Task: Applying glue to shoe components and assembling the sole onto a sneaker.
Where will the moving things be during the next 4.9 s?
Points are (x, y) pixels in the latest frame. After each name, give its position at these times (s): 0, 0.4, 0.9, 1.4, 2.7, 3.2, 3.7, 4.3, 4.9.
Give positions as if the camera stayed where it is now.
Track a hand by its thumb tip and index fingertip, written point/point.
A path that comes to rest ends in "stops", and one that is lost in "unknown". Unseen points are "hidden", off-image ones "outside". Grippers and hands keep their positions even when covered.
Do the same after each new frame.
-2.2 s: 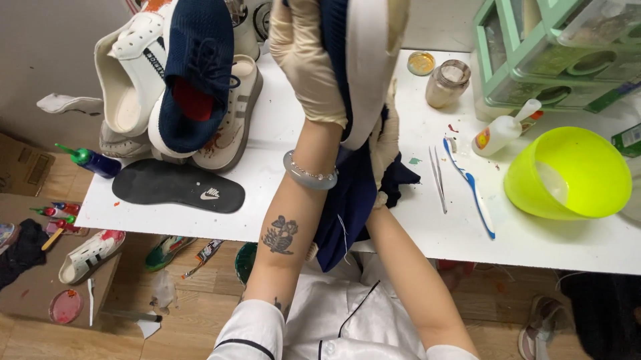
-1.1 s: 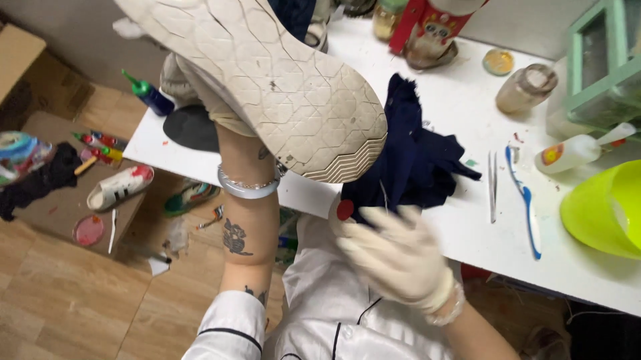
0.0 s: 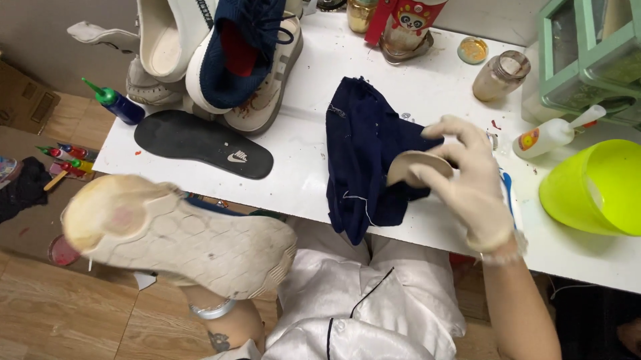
navy sneaker with white sole: (178, 238) (252, 187) (281, 173) (336, 169) (325, 132) (287, 134) (284, 211) (285, 221) (388, 284)
navy cloth: (373, 155) (373, 155) (369, 161) (403, 160) (406, 187) (404, 185) (392, 193) (408, 186) (399, 187)
beige rubber heel piece: (417, 167) (447, 111) (456, 104) stops
left hand: (213, 136)/(227, 114) (180, 159)/(201, 135) (226, 105)/(233, 97) (312, 95)/(316, 90) (263, 75)/(268, 66) (191, 78)/(221, 71) (263, 180)/(297, 177) (368, 223)/(368, 210) (367, 273)/(388, 245)
right hand: (411, 169)/(417, 167) (461, 107)/(483, 83) (391, 231)/(370, 208) (359, 163)/(354, 155) (342, 226)/(362, 219) (347, 214)/(365, 212) (389, 197)/(399, 198) (365, 241)/(374, 231) (372, 226)/(371, 221)

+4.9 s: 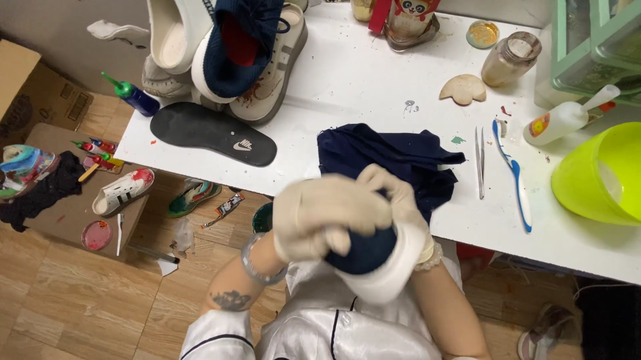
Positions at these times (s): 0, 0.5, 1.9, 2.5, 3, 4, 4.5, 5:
navy sneaker with white sole: (371, 255) (384, 205) (239, 92) (323, 103) (404, 123) (394, 190) (396, 175) (387, 186)
navy cloth: (389, 165) (415, 146) (395, 174) (394, 173) (414, 175) (373, 106) stops
left hand: (348, 243)/(375, 220) (408, 154)/(415, 155) (240, 24)/(262, 23) (264, 11)/outside (384, 5)/(395, 15) (347, 171)/(401, 128) (391, 164)/(410, 131) (422, 187)/(423, 162)
right hand: (369, 209)/(369, 205) (414, 168)/(417, 173) (336, 238)/(335, 212) (352, 205)/(357, 158) (410, 192)/(418, 142) (373, 253)/(463, 230) (364, 268)/(436, 243) (343, 258)/(361, 215)

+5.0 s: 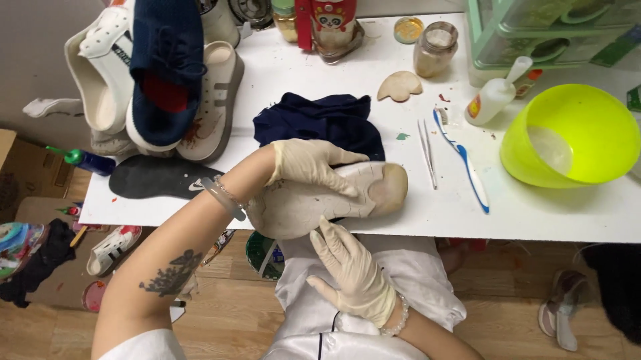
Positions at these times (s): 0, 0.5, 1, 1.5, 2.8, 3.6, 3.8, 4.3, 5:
navy sneaker with white sole: (325, 198) (311, 149) (309, 173) (326, 184) (322, 176) stops
navy cloth: (320, 125) (315, 94) (296, 110) stops
beige rubber heel piece: (400, 86) (400, 86) (393, 86) hidden (386, 258) (383, 251) (381, 254) (378, 263) (327, 228)
translucent glue bottle cap: (519, 69) (519, 69) (519, 69) (519, 69) (519, 69) (519, 69) (519, 69) (534, 64) (517, 76)
left hand: (357, 192)/(366, 164) (330, 139)/(345, 110) (332, 217)/(351, 151) (345, 206)/(363, 154) (365, 267)/(371, 255) (370, 245)/(380, 232) (366, 246)/(380, 238) (365, 254)/(373, 253) (346, 276)/(331, 252)
right hand: (306, 275)/(312, 230) (284, 231)/(276, 194) (387, 111)/(386, 73) (397, 88)/(390, 82) (398, 287)/(394, 253) (451, 185)/(474, 150) (483, 133)/(545, 81) (514, 72)/(534, 69) (508, 87)/(547, 49)

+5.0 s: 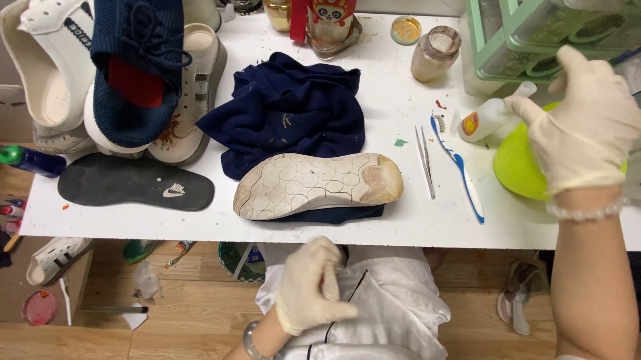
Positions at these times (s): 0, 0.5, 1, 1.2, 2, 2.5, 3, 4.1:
navy sneaker with white sole: (319, 187) (319, 187) (307, 206) (304, 209) (317, 201) (319, 204) (318, 202) (310, 196)
beige rubber heel piece: (326, 245) (287, 219) (286, 232) (289, 231) (317, 205) (329, 211) (325, 213) (475, 104)
left hand: (353, 302)/(332, 273) (321, 229)/(292, 199) (314, 232)/(300, 198) (312, 242)/(307, 193) (320, 230)/(334, 168) (325, 234)/(338, 176) (331, 241)/(341, 164) (491, 144)/(470, 112)
right hand: (510, 102)/(551, 68) (378, 216)/(396, 149) (416, 202)/(456, 148) (472, 167)/(496, 145) (369, 232)/(386, 165) (367, 250)/(382, 176) (469, 200)/(509, 147) (497, 91)/(507, 90)

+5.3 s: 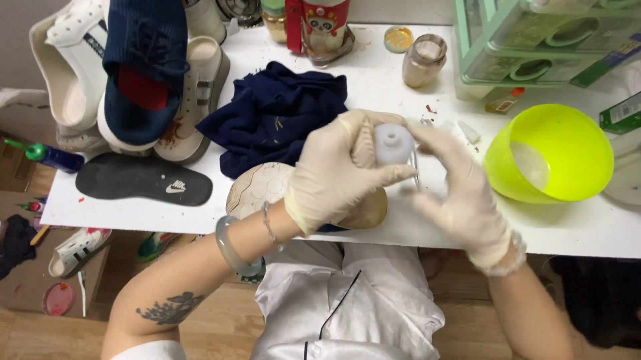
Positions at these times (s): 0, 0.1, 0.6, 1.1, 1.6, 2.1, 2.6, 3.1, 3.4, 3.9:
beige rubber heel piece: (364, 146) (371, 163) (256, 233) (253, 265) (258, 269) (276, 267) (270, 241) (296, 218) (302, 221) (306, 213)
white glue bottle: (393, 144) (402, 158) (408, 186) (398, 194) (393, 195) stops
left hand: (414, 175)/(396, 130) (423, 187)/(403, 136) (290, 233)/(278, 225) (266, 275)/(267, 248) (277, 280)/(268, 264) (274, 275)/(291, 254) (267, 236)/(271, 234) (284, 220)/(289, 207) (292, 237)/(298, 209) (305, 242)/(300, 193)
right hand: (405, 183)/(419, 123) (387, 205)/(416, 137) (400, 195)/(414, 165) (401, 196)/(400, 170) (406, 194)/(394, 175) stops

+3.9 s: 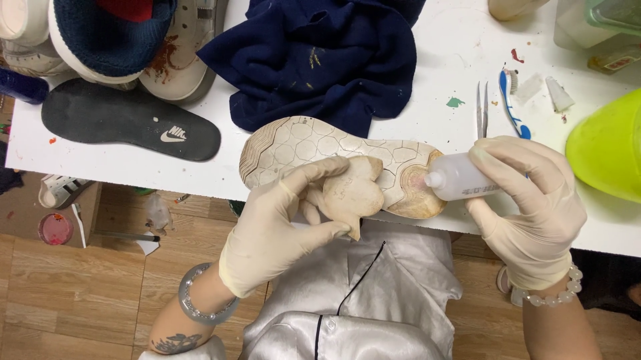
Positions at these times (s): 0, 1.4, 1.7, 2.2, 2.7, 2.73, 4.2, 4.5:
left hand: (347, 231)/(344, 165) (338, 225)/(336, 158) (338, 226)/(335, 159) (338, 226)/(335, 160) (337, 226)/(335, 160) (337, 226)/(335, 160) (332, 227)/(333, 162) (337, 224)/(337, 159)
right hand: (483, 179)/(479, 156) (479, 180)/(473, 155) (482, 180)/(472, 154) (480, 179)/(468, 152) (481, 177)/(467, 153) (480, 177)/(467, 153) (479, 177)/(465, 152) (474, 179)/(483, 143)

